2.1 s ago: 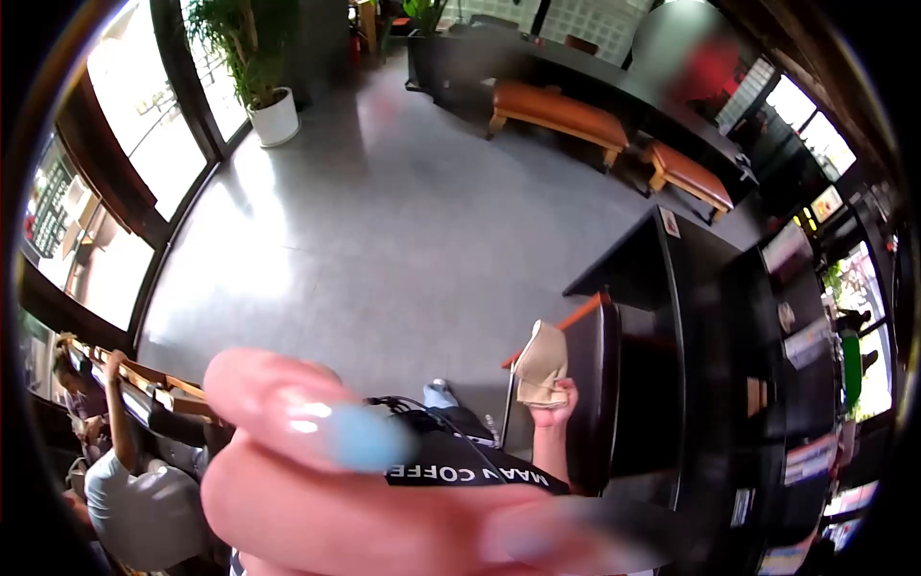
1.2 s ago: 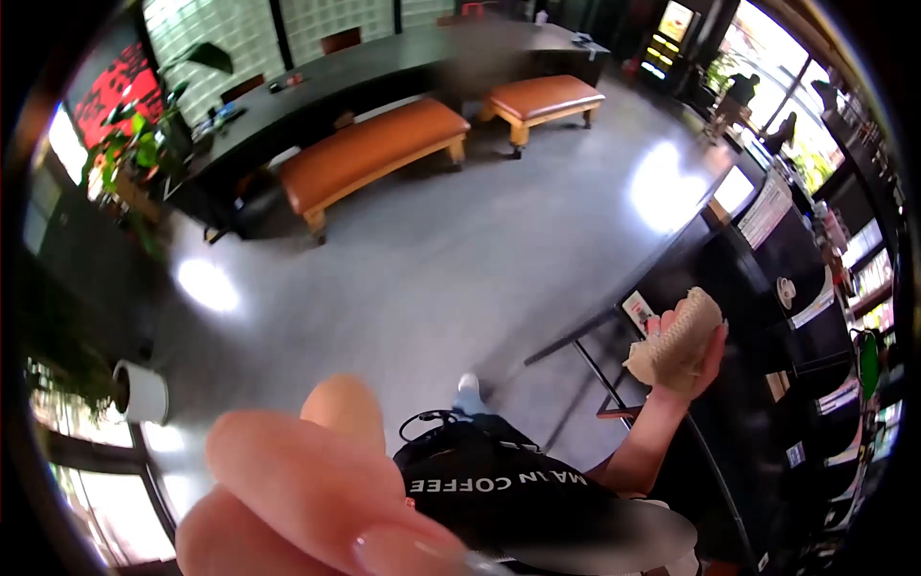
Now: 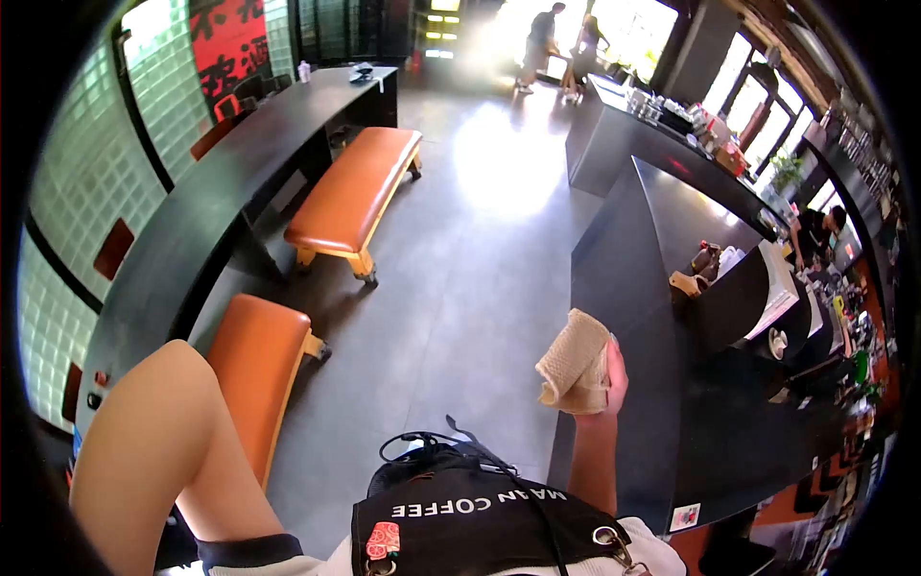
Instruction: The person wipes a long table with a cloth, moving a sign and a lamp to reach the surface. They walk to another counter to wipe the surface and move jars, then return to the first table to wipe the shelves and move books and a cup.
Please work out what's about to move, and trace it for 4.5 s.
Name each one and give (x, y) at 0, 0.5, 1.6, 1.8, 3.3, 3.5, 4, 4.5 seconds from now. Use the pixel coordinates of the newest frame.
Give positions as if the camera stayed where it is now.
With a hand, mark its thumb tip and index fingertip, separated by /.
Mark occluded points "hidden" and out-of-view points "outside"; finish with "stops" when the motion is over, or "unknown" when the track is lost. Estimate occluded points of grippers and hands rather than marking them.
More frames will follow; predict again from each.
beige cleaning cloth: (574, 363) (527, 206) (546, 180) (523, 182) (505, 180) (502, 175) (502, 169) (497, 170)
right hand: (615, 342)/(590, 326) (554, 194)/(534, 186) (543, 183)/(550, 185) (514, 185)/(528, 188) (494, 175)/(500, 179) (494, 174)/(501, 178) (493, 170)/(502, 177) (486, 176)/(495, 182)

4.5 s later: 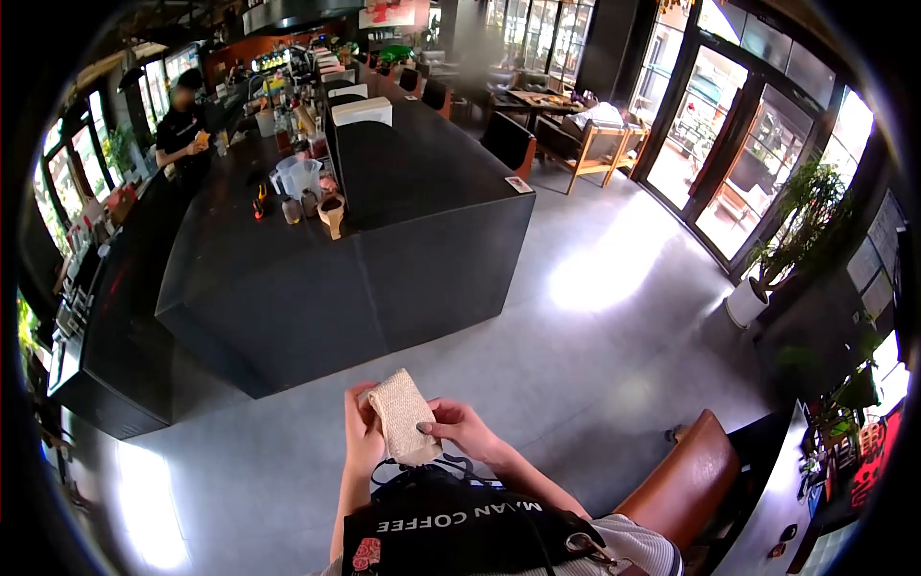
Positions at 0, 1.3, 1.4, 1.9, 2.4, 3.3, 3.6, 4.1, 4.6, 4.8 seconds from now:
beige cleaning cloth: (404, 418) (413, 424) (415, 425) (430, 421) (457, 422) (428, 419) (363, 439) (327, 448) (365, 405) (391, 377)
left hand: (384, 408)/(377, 387) (360, 415)/(379, 415) (357, 410)/(378, 418) (402, 418)/(401, 419) (432, 416)/(430, 409) (388, 421)/(392, 411) (329, 457)/(330, 445) (291, 465)/(294, 454) (322, 390)/(330, 393) (352, 358)/(357, 363)
right hand: (424, 427)/(418, 416) (437, 430)/(421, 405) (440, 430)/(423, 407) (454, 432)/(442, 408) (485, 431)/(470, 414) (459, 403)/(449, 398) (391, 411)/(383, 412) (358, 415)/(341, 423) (397, 396)/(389, 396) (420, 363)/(405, 366)

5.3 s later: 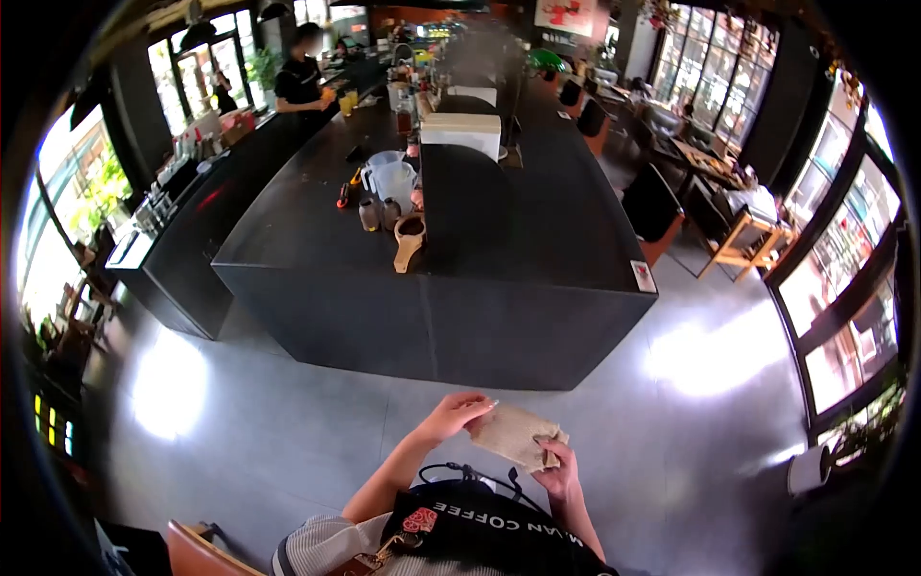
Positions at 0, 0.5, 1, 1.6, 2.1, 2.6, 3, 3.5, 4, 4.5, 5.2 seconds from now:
beige cleaning cloth: (515, 436) (601, 344) (569, 258) (592, 247) (602, 246) (615, 244) (575, 256) (465, 267) (481, 264) (537, 242) (513, 206)
left hand: (488, 404)/(490, 409) (499, 328)/(495, 335) (528, 260)/(528, 269) (533, 260)/(531, 249) (536, 261)/(530, 248) (535, 261)/(530, 250) (524, 271)/(518, 259) (453, 334)/(447, 333) (472, 327)/(467, 326) (533, 257)/(530, 249) (528, 258)/(524, 249)
right hand: (540, 444)/(531, 428) (619, 349)/(615, 341) (553, 272)/(567, 261) (580, 252)/(591, 236) (594, 251)/(601, 235) (607, 242)/(612, 228) (570, 275)/(565, 253) (475, 289)/(454, 264) (492, 281)/(474, 269) (538, 252)/(533, 233) (511, 210)/(505, 198)

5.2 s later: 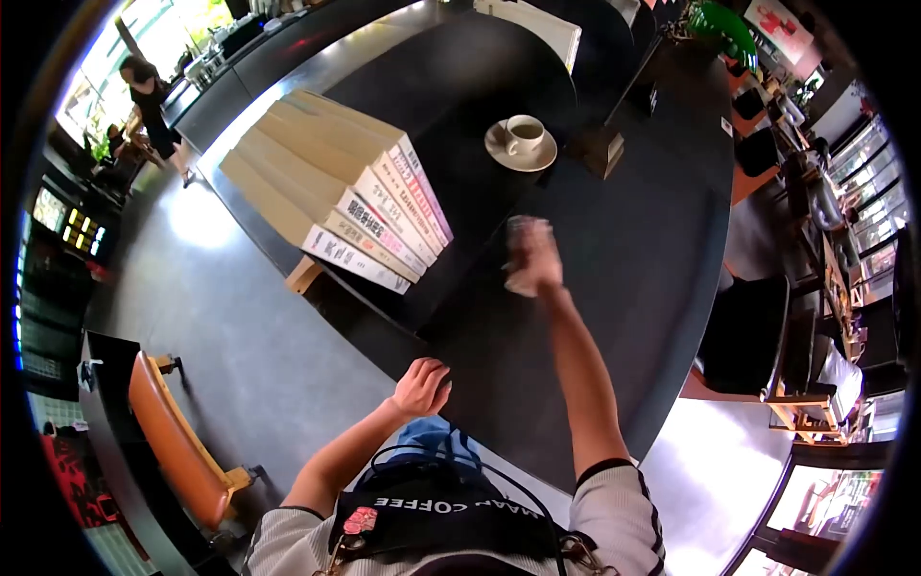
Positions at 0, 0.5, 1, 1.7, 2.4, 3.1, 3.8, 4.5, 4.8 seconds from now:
beige cleaning cloth: (527, 252) (486, 356) (534, 430) (577, 471) (616, 453) (492, 408) (554, 472) (435, 399) (502, 328)
left hand: (448, 383)/(448, 369) (447, 386)/(448, 371) (447, 385)/(447, 373) (450, 384)/(452, 373) (451, 384)/(452, 373) (374, 371)/(372, 367) (391, 356)/(382, 347) (391, 352)/(385, 343) (384, 336)/(373, 323)
right hand: (520, 257)/(523, 231) (489, 375)/(485, 344) (526, 440)/(543, 414) (563, 480)/(584, 463) (599, 453)/(620, 438) (479, 432)/(485, 397) (538, 493)/(544, 462) (449, 425)/(431, 406) (499, 338)/(506, 315)

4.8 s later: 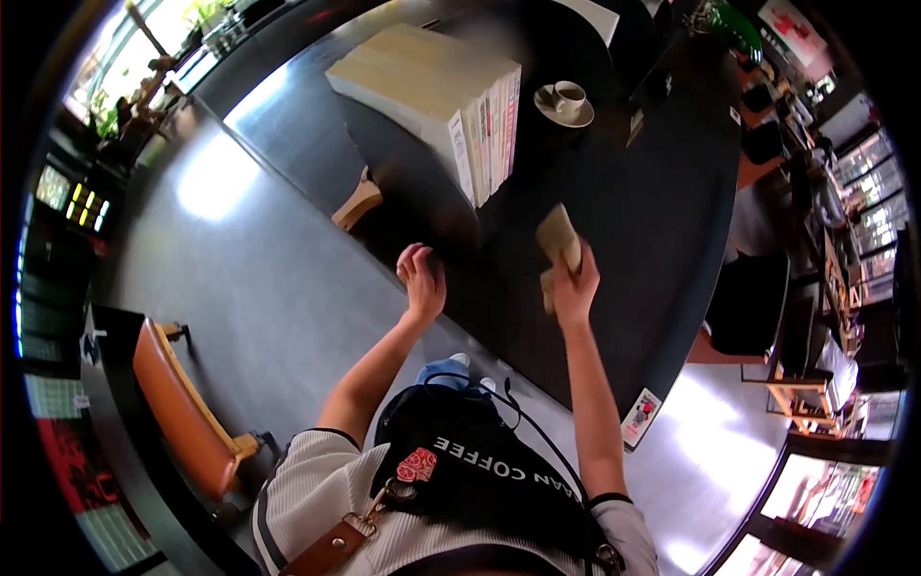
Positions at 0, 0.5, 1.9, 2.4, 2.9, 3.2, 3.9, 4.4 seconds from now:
beige cleaning cloth: (558, 248) (501, 221) (543, 174) (579, 205) (590, 190) (566, 168) (534, 152) (497, 92)
left hand: (437, 264)/(429, 251) (446, 266)/(442, 252) (497, 88)/(504, 62) (517, 111)/(507, 112) (522, 109)/(505, 97) (526, 97)/(517, 86) (409, 256)/(400, 241) (412, 268)/(404, 254)
right hand: (556, 257)/(562, 236) (525, 242)/(501, 221) (560, 200)/(541, 169) (584, 210)/(583, 187) (594, 198)/(597, 173) (579, 182)/(574, 153) (552, 175)/(530, 148) (495, 104)/(483, 90)

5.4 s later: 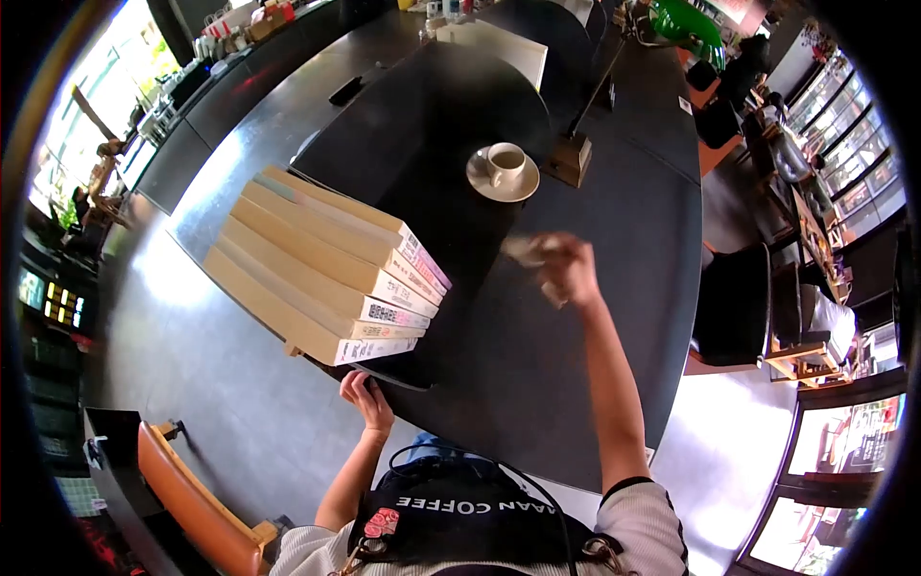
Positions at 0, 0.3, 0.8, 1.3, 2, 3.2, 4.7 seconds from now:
beige cleaning cloth: (535, 259) (563, 223) (543, 214) (548, 263) (642, 525) (766, 486) (765, 174)
left hand: (372, 383)/(366, 375) (372, 383)/(365, 375) (372, 384)/(366, 376) (374, 385)/(370, 375) (438, 408)/(427, 398) (793, 412)/(792, 411) (747, 188)/(746, 189)
right hand: (548, 258)/(533, 243) (567, 184)/(558, 198) (527, 182)/(526, 188) (562, 241)/(549, 251) (650, 539)/(655, 509) (774, 488)/(772, 478) (768, 168)/(761, 168)

